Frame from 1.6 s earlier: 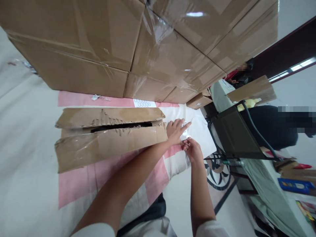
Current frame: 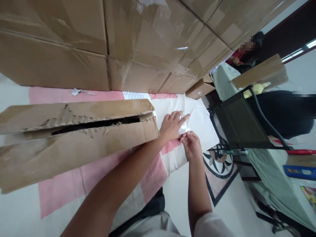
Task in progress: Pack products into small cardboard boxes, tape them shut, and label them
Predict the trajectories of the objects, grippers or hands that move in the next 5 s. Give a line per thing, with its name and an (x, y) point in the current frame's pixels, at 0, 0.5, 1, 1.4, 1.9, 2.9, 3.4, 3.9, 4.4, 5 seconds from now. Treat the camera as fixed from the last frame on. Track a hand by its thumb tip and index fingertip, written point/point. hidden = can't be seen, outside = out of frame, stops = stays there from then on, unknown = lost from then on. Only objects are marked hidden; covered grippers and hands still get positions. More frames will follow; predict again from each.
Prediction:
strip of clear tape: hidden hidden hidden hidden hidden (185, 135) (187, 136) (188, 135) (189, 137) (175, 131)
left hand: (185, 132)/(188, 115) (183, 133)/(188, 115) (183, 133)/(188, 115) (184, 133)/(188, 115) (184, 133)/(188, 115) (187, 132)/(188, 116) (188, 132)/(191, 126) (191, 129)/(190, 129) (193, 136)/(190, 138) (203, 119)/(199, 122)
right hand: (187, 132)/(188, 137) (187, 132)/(188, 136) (188, 132)/(190, 138) (189, 132)/(190, 138) (191, 133)/(190, 138) (188, 135)/(190, 142) (189, 135)/(187, 141) (190, 135)/(187, 140) (192, 139)/(188, 143) (176, 129)/(184, 113)

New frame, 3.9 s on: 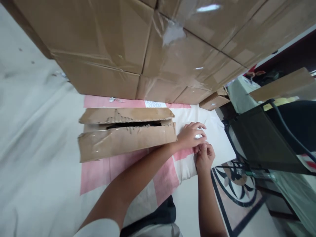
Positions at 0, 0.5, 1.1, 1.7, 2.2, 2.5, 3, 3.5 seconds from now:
long cardboard box with torn seam: (127, 133) (127, 133) (127, 133) (143, 131) (145, 131) (145, 131) (148, 130) (150, 130)
strip of clear tape: (201, 144) (203, 147) (188, 137) (167, 122) stops
left hand: (205, 138)/(204, 139) (206, 146)/(204, 147) (219, 126)/(215, 129) (164, 116)/(157, 124) (166, 120)/(161, 127) (164, 123)/(160, 126) (167, 120)/(161, 126) (173, 122)/(165, 129)
right hand: (204, 144)/(200, 149) (206, 148)/(202, 152) (193, 135)/(199, 121) (173, 137)/(167, 119) (177, 139)/(165, 123) (177, 138)/(165, 122) unknown

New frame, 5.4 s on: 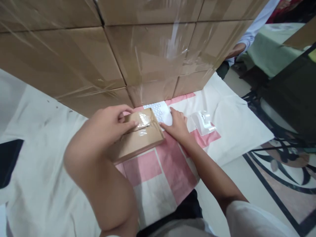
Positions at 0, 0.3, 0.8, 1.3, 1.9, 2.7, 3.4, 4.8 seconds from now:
long cardboard box with torn seam: (131, 138) (112, 140) (93, 149) stops
white label sheet: (160, 113) (157, 117) (163, 115) (159, 103) (161, 112) (170, 122) (162, 115) (174, 114)
left hand: (138, 122)/(135, 119) (114, 121)/(108, 115) (153, 119)/(158, 115) (170, 117)/(174, 121) (173, 121)/(172, 123) (168, 117)/(173, 120) (142, 105)/(149, 100) (162, 110)/(165, 109)
right hand: (161, 123)/(170, 109) (164, 124)/(167, 111) (171, 116)/(178, 101) (177, 117)/(183, 96) (184, 113)/(183, 96) (178, 115)/(187, 94) (161, 124)/(160, 116) (163, 121)/(163, 121)

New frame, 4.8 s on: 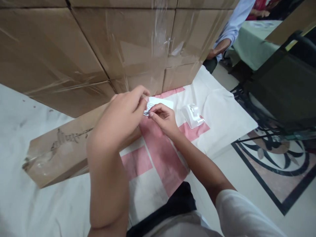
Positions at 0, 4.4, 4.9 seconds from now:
long cardboard box with torn seam: (74, 145) hidden (210, 68)

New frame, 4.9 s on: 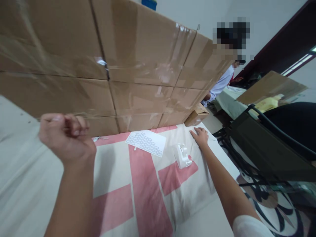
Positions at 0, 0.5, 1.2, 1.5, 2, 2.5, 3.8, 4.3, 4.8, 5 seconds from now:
open cardboard box with ragged flaps: hidden outside (34, 82) (47, 79) outside outside outside outside outside outside
green lidded jar: hidden hidden (65, 66) (65, 66) (65, 66) (65, 66) (65, 66) (45, 63) (21, 69) (7, 72)
left hand: (65, 120)/(57, 127) outside outside outside outside outside outside outside outside outside
right hand: (191, 132)/(195, 130) (143, 133)/(147, 135) outside (7, 89)/(5, 71) outside outside (51, 68)/(60, 58) (49, 66)/(62, 59) unknown

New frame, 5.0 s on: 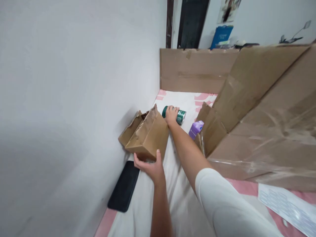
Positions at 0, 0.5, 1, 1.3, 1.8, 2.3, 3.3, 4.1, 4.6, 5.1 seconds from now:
open cardboard box with ragged flaps: (145, 135) (145, 135) (170, 168) outside outside outside hidden outside hidden hidden
green lidded jar: (174, 115) (185, 137) hidden hidden hidden hidden hidden hidden hidden hidden
left hand: (157, 150)/(135, 153) (160, 149)/(138, 152) (184, 198)/(148, 191) outside outside outside unknown
right hand: (166, 118)/(169, 108) (166, 126)/(182, 123) unknown

